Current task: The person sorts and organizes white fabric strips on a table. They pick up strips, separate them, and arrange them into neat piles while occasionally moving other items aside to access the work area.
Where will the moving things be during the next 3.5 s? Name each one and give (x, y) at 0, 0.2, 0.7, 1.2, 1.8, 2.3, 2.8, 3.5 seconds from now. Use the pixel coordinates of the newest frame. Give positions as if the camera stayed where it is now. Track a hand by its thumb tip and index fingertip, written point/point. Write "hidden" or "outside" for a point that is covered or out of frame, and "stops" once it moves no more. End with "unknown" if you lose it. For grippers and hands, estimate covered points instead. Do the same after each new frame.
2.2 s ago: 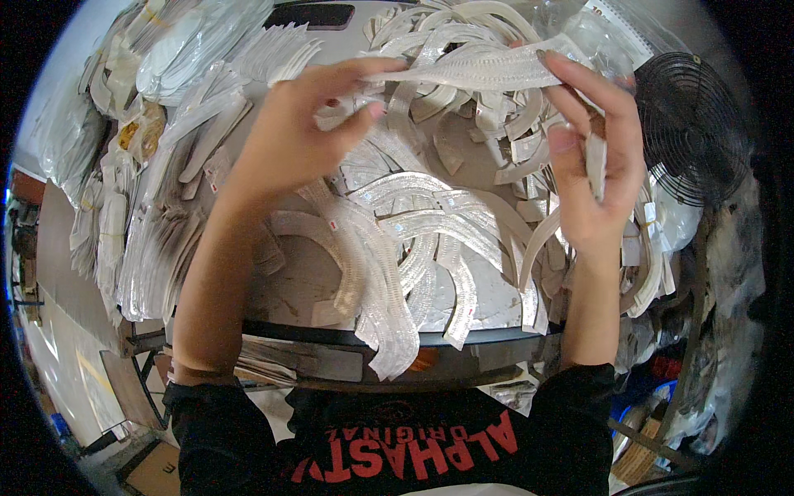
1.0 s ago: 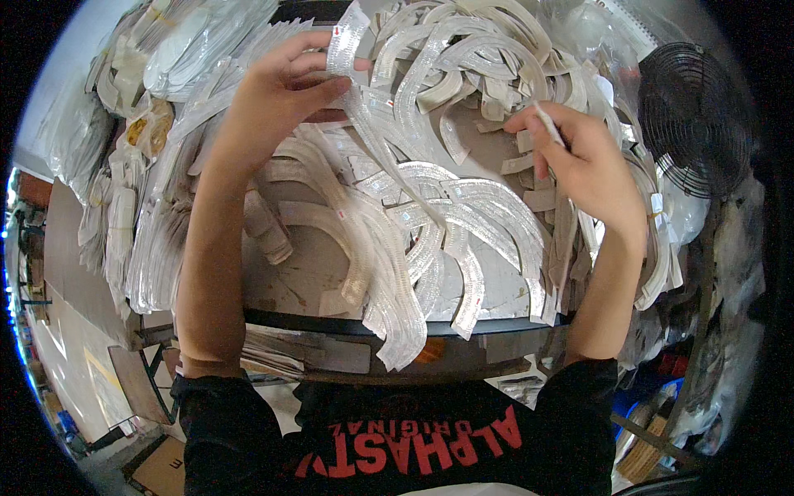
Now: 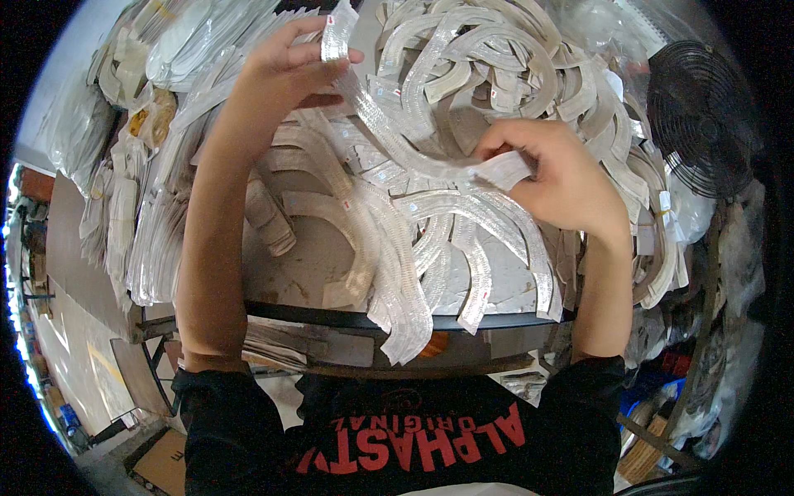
curved white fabric strip: (403, 149) (410, 96) (639, 291) (466, 265) (441, 173) (388, 180) (380, 190) (385, 186)
short white fabric piece: (504, 170) (556, 130) (736, 200) (480, 196) (466, 226) (497, 261) (512, 156) (471, 174)
left hand: (334, 55)/(340, 32) (267, 21)/(291, 16) (274, 23)/(290, 13) (404, 172)/(422, 133) (413, 122)/(409, 119) (350, 93)/(348, 95) (351, 117)/(348, 113) (370, 136)/(387, 115)
right hand: (498, 179)/(488, 149) (525, 134)/(525, 108) (711, 196)/(690, 158) (455, 192)/(455, 157) (442, 219)/(442, 187) (466, 262)/(447, 235) (506, 163)/(492, 146) (483, 185)/(461, 145)

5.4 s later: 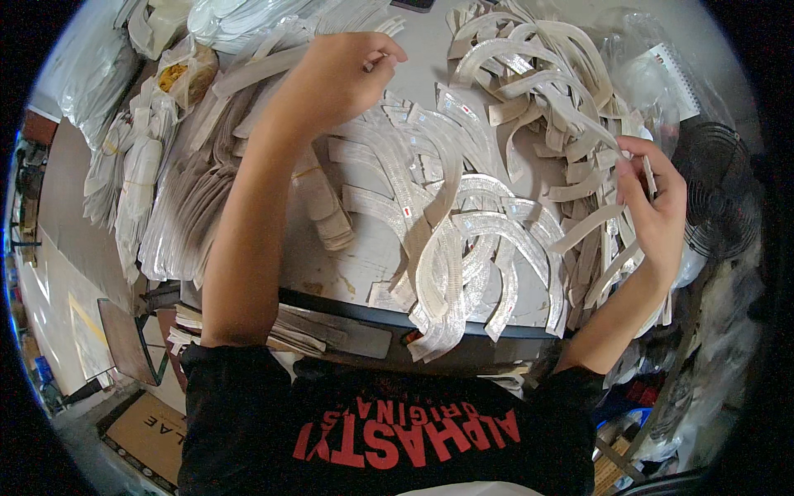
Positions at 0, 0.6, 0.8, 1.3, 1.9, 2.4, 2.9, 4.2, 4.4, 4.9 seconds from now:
short white fabric piece: (649, 176) (647, 170) (645, 170) (642, 171) (639, 174) (602, 184) (514, 201) hidden hidden hidden
curved white fabric strip: (571, 113) (577, 108) (578, 112) (579, 108) (564, 116) (528, 129) (470, 179) (494, 187) stops
left hand: (387, 63)/(396, 54) (391, 58)/(401, 54) (397, 60)/(405, 57) (380, 47)/(387, 45) (373, 44)/(377, 39) (398, 42)/(397, 69) (326, 20)/(345, 18) (347, 25)/(352, 41) (339, 19)/(346, 33) (338, 16)/(350, 29)
right hand: (615, 165)/(614, 146) (613, 155)/(614, 143) (613, 155)/(615, 143) (612, 155)/(614, 142) (610, 160)/(609, 147) (569, 172)/(571, 148) (518, 212)/(501, 169) (520, 172)/(520, 142) (554, 137)/(559, 109) (578, 114)/(583, 88)

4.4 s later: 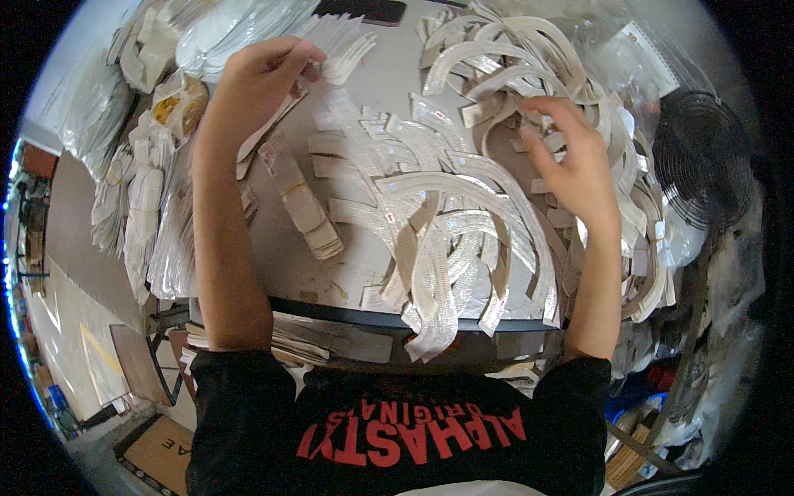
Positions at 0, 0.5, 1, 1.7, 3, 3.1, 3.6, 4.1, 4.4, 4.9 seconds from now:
curved white fabric strip: hidden (518, 55) (525, 58) (500, 83) (356, 58) (351, 55) (293, 38) (294, 36) stops
left hand: (310, 49)/(319, 61) (309, 46)/(322, 56) (337, 59)/(342, 67) (419, 89)/(426, 92) (268, 35)/(293, 38) (255, 35)/(273, 40) (209, 41)/(220, 40) (205, 40)/(216, 38) (206, 38)/(217, 36) (199, 40)/(210, 40)
right hand: (528, 134)/(529, 106) (555, 108)/(555, 81) (602, 113)/(591, 97) (543, 127)/(512, 131) (592, 110)/(586, 97) (587, 111)/(582, 98) (564, 120)/(560, 111) (502, 170)/(506, 154) (495, 176)/(505, 162) (509, 168)/(520, 162)

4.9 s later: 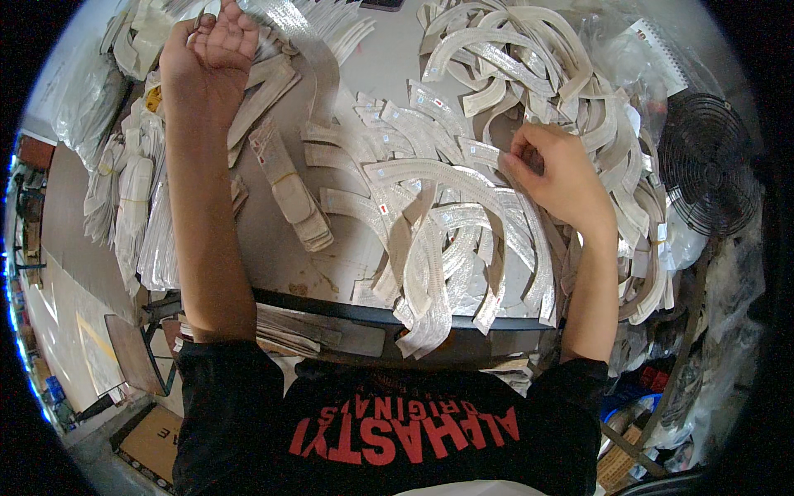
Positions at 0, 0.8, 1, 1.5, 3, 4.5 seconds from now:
curved white fabric strip: (292, 20) (302, 25) (302, 25) (303, 27) (304, 23) (310, 51)
left hand: (188, 28)/(200, 27) (193, 22)/(204, 21) (198, 20)/(206, 22) (198, 17)/(212, 17) (201, 15)/(218, 15) (191, 20)/(210, 10)
right hand: (508, 160)/(520, 154) (490, 170)/(488, 165) (491, 168)/(482, 161) (501, 164)/(471, 152) (452, 191)/(431, 166) (461, 269)/(455, 237)

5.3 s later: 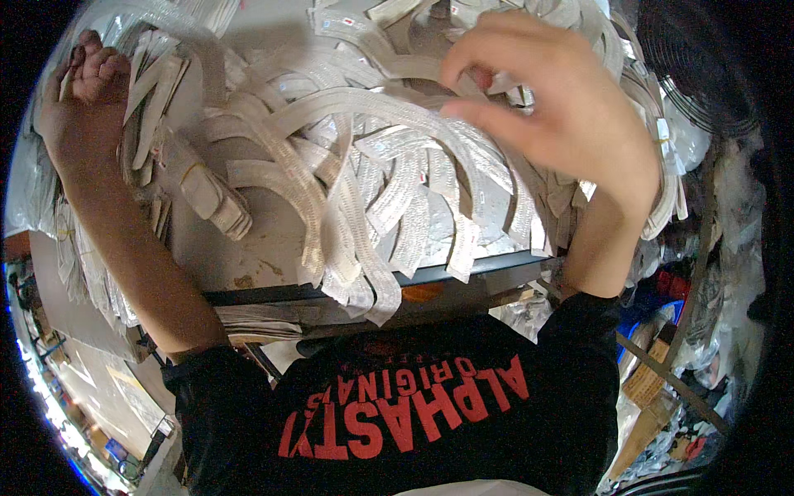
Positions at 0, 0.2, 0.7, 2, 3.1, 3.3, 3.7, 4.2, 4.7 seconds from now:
curved white fabric strip: (341, 155) (341, 155) (341, 155) (341, 155) (360, 119) (364, 111) (364, 111) (366, 113) (362, 118)
curved white fabric strip: (167, 19) (167, 20) (165, 26) (170, 9) (196, 23) (205, 32) (208, 35) (207, 31) (191, 18)
right hand: (449, 115)/(458, 82) (520, 95)/(527, 69) (465, 114)/(493, 90) (433, 107)/(431, 76) (434, 120)/(430, 100) (436, 105)/(435, 86) (431, 95)/(419, 78) (388, 75)/(412, 69) (380, 82)/(370, 69)

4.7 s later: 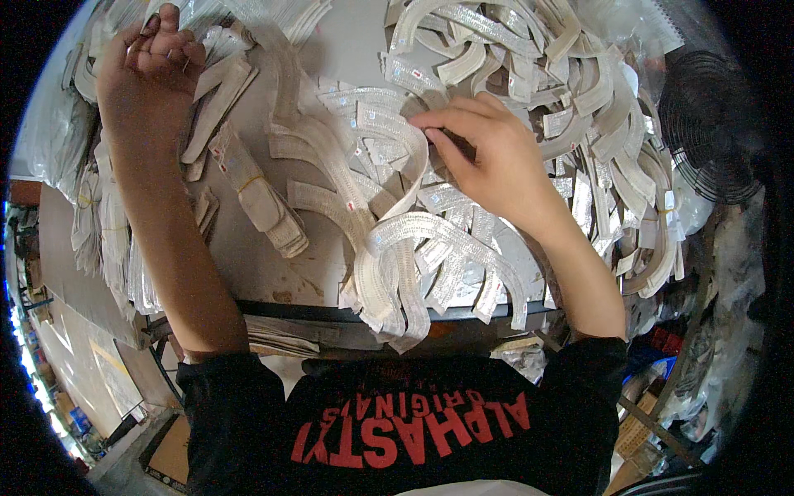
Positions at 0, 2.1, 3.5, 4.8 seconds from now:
curved white fabric strip: (267, 31) outside (137, 157) (422, 66)
curved white fabric strip: hidden outside (396, 39) (422, 94)
left hand: (135, 31)/(162, 20) (150, 26)/(168, 22) (70, 107)/(79, 101) (308, 67)/(293, 48)
right hand: (436, 137)/(428, 123) outside (424, 43)/(431, 25) (481, 31)/(487, 4)

